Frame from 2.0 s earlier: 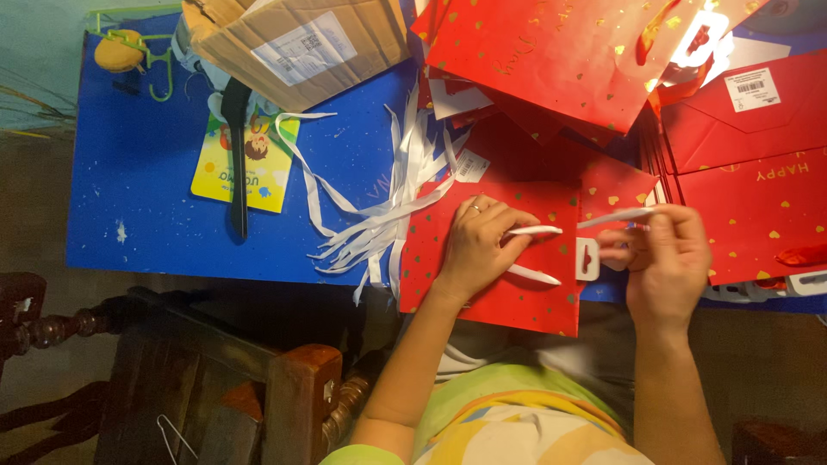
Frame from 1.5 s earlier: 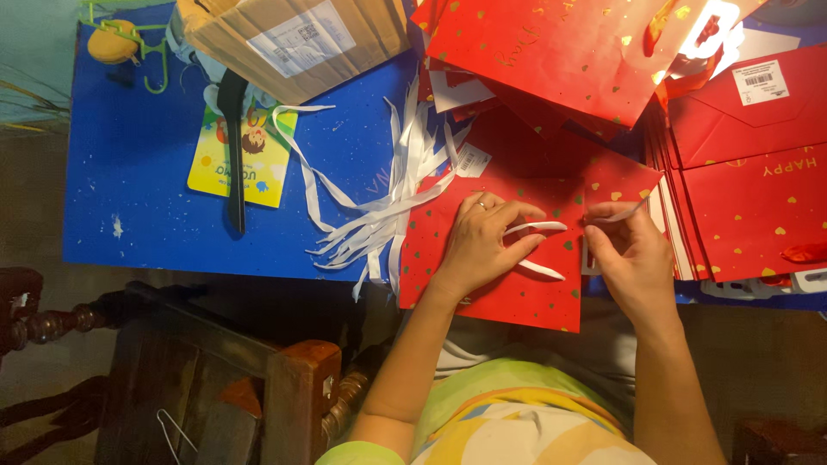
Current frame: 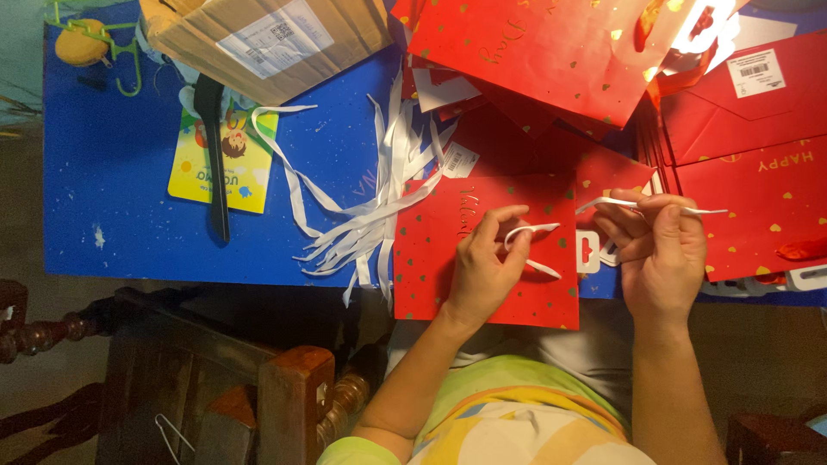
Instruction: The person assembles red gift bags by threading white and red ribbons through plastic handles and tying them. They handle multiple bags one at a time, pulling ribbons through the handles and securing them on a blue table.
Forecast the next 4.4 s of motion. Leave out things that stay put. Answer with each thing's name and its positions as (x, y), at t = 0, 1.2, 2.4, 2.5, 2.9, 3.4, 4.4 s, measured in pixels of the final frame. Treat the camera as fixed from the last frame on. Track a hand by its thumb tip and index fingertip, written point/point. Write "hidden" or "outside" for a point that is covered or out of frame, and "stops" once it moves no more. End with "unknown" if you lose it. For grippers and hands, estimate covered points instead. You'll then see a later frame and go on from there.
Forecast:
red gift bag with gold hearts: (486, 249) (488, 245) (489, 234) (489, 233) (498, 245) (486, 233) (582, 45)
white ribbon: (594, 204) (623, 203) (643, 239) (622, 253) (567, 272) (525, 232) (678, 40)
left hand: (526, 234)/(521, 208) (539, 228)/(552, 205) (570, 251)/(555, 212) (559, 244)/(556, 219) (564, 290)/(570, 264) (509, 276)/(505, 256) (435, 172)/(427, 156)
right hand: (678, 206)/(647, 208) (760, 228)/(728, 227) (796, 241)/(755, 240) (687, 230)/(656, 237) (538, 285)/(546, 281) (604, 285)/(646, 216) (728, 108)/(740, 83)

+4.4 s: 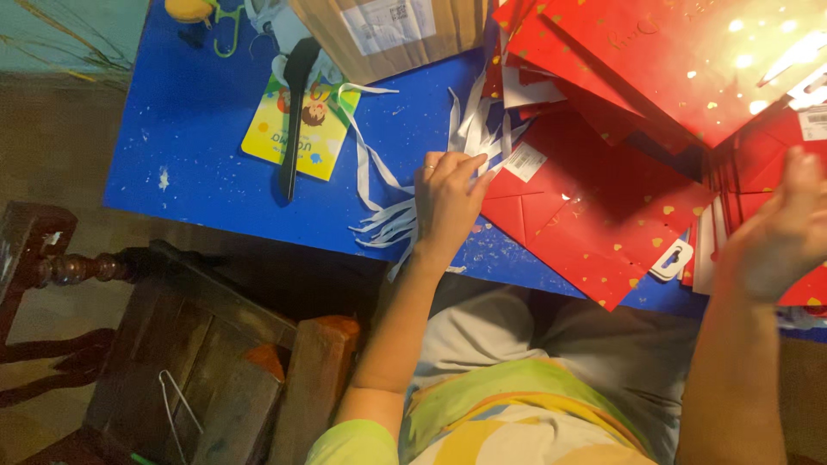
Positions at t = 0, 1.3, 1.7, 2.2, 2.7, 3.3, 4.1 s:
red gift bag with gold hearts: (594, 207) (568, 209) (562, 210) (560, 220) stops
white ribbon: (476, 149) (704, 348) (665, 276) (598, 272) (601, 272) (593, 277) (584, 268)
left hand: (489, 176)/(485, 159) (625, 303)/(635, 246) (595, 262)/(592, 254) (583, 272)/(585, 267) (583, 275)/(591, 269) (581, 276)/(583, 268) (586, 278)/(592, 258)
right hand: (796, 156)/(811, 134) (768, 282)/(757, 285) (675, 275)/(676, 269) (606, 279)/(611, 268) (600, 282)/(608, 275) (586, 284)/(609, 280) (604, 281)/(608, 261)

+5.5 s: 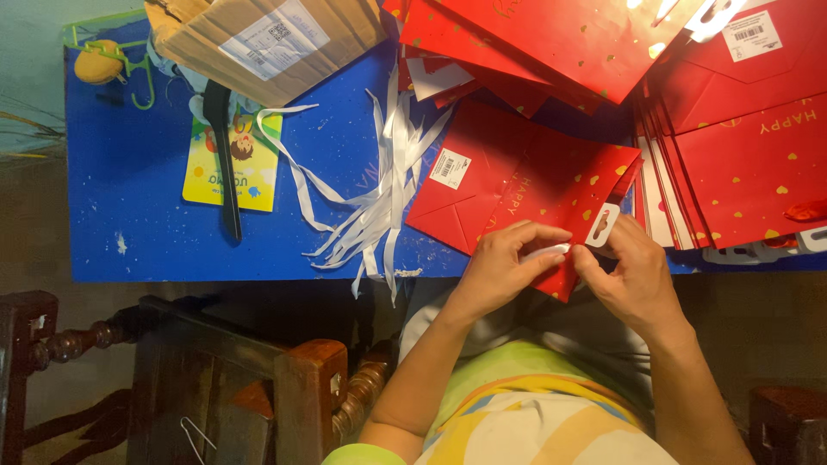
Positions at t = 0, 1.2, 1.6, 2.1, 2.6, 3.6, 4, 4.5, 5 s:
white ribbon: (553, 251) (545, 263) (521, 246) (513, 241) (473, 239) (428, 253) (421, 252) (508, 253) (471, 242)
left hand: (561, 260)/(564, 236) (550, 244)/(558, 236) (531, 227)/(536, 222) (516, 214)/(536, 214) (445, 230)/(457, 215) (323, 237)/(343, 225) (303, 236)/(319, 217) (531, 208)/(536, 186) (576, 207)/(576, 199)
right hand: (577, 249)/(578, 227) (579, 259)/(577, 236) (576, 257)/(576, 231) (580, 253)/(576, 230) (577, 251)/(575, 228) (581, 248)/(581, 231) (587, 241)/(583, 231) (589, 229)/(606, 186) (581, 238)/(604, 190)

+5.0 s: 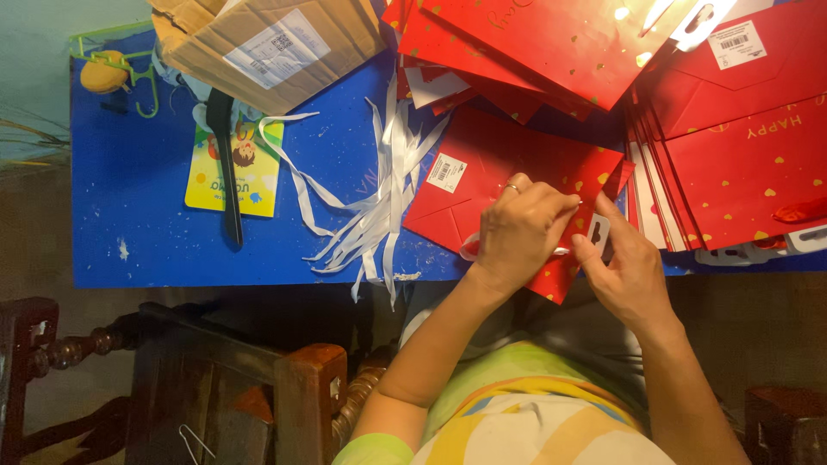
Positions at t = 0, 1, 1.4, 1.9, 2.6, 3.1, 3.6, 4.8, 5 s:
white ribbon: (470, 245) (527, 243) (526, 224) (499, 208) (525, 201) (546, 201) (621, 216) (660, 206) (669, 214)
left hand: (574, 210)/(573, 202) (547, 215)/(553, 210) (536, 205)/(545, 192) (480, 200)/(491, 189) (522, 218)/(525, 188) (528, 217)/(533, 191) (548, 225)/(550, 204) (583, 250)/(554, 189) (566, 253)/(555, 189)
right hand: (579, 241)/(600, 193) (626, 208)/(622, 208) (613, 209)/(609, 188) (611, 209)/(616, 211) (623, 214)/(622, 195) (646, 212)/(645, 215) (704, 213)/(707, 214) (805, 244)/(782, 230) (782, 257)/(777, 241)

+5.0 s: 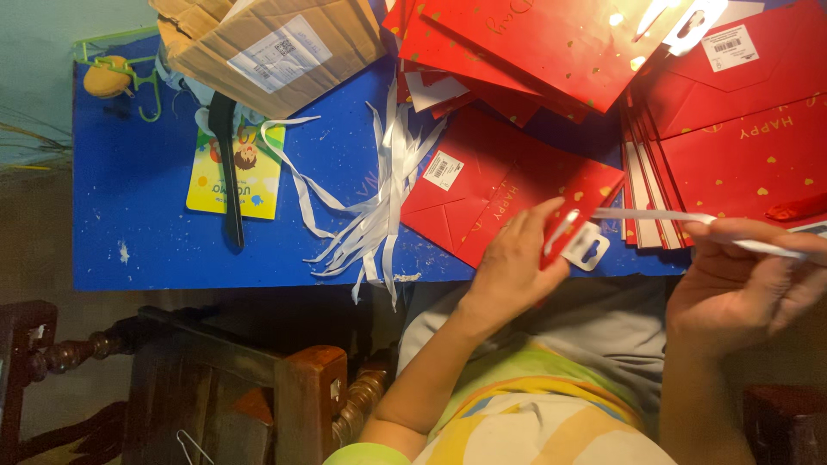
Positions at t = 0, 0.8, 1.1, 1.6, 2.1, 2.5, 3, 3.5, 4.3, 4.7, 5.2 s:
red gift bag with gold hearts: (512, 203) (522, 210) (524, 228) (560, 285) (552, 213) (545, 228) (512, 234) (512, 234) (508, 229) (494, 217) (483, 217)
white ribbon: (665, 216) (547, 222) (547, 240) (632, 286) hidden hidden hidden hidden hidden hidden hidden
white ribbon: hidden hidden hidden hidden (428, 147) (431, 157) (506, 205) (454, 236) (716, 270) (728, 291) (671, 291)
left hand: (564, 254)/(553, 192) (521, 268)/(534, 232) (519, 286)/(536, 253) (410, 211)/(413, 206) (427, 165)/(419, 148) (436, 161)/(427, 157) (511, 209)/(501, 200) (547, 264)/(552, 254) (536, 217)/(517, 187) (511, 284)/(554, 240) (563, 261)/(532, 219)
right hand: (776, 257)/(771, 242) (570, 281)/(570, 267) (632, 246)/(664, 205) (653, 264)/(678, 245) (684, 239)/(686, 235) (660, 239)/(658, 240) (642, 229)/(652, 211) (625, 225)/(604, 221) (801, 240)/(782, 236) (791, 244)/(775, 235) (729, 233)/(718, 215)

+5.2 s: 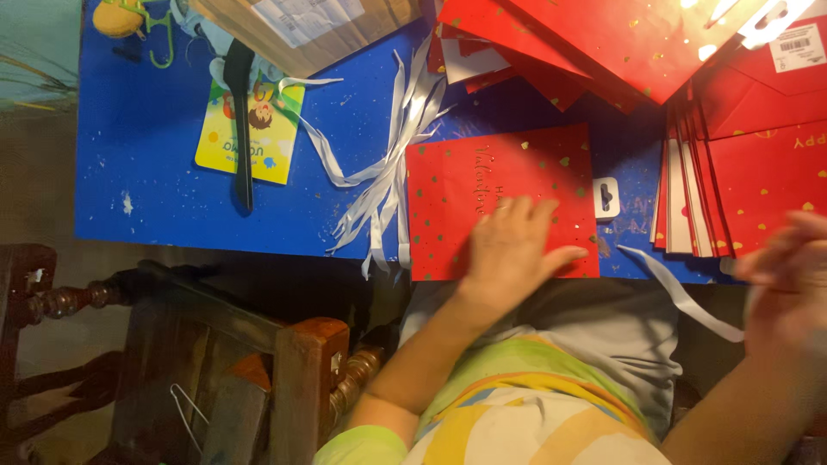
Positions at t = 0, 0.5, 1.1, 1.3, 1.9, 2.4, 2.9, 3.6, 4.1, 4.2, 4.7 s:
white ribbon: (685, 300) (621, 289) (569, 238) (574, 245) (571, 250) (566, 248) (560, 248) (551, 241) (540, 233) (538, 235) (558, 241)
left hand: (577, 258)/(550, 211) (599, 249)/(568, 200) (547, 251)/(551, 235) (549, 258)/(558, 243) (557, 269)/(564, 248) (560, 266)/(564, 244) (556, 240)/(554, 238) (561, 243)/(563, 231) (530, 231)/(518, 228) (527, 230)/(516, 225) (565, 247)/(559, 248)
right hand: (756, 246)/(746, 227) (636, 240)/(643, 220) (579, 244)/(581, 237) (584, 252)/(590, 248) (581, 255)/(588, 254) (581, 252)/(587, 248) (579, 254)/(587, 248) (581, 244)/(581, 246) stops

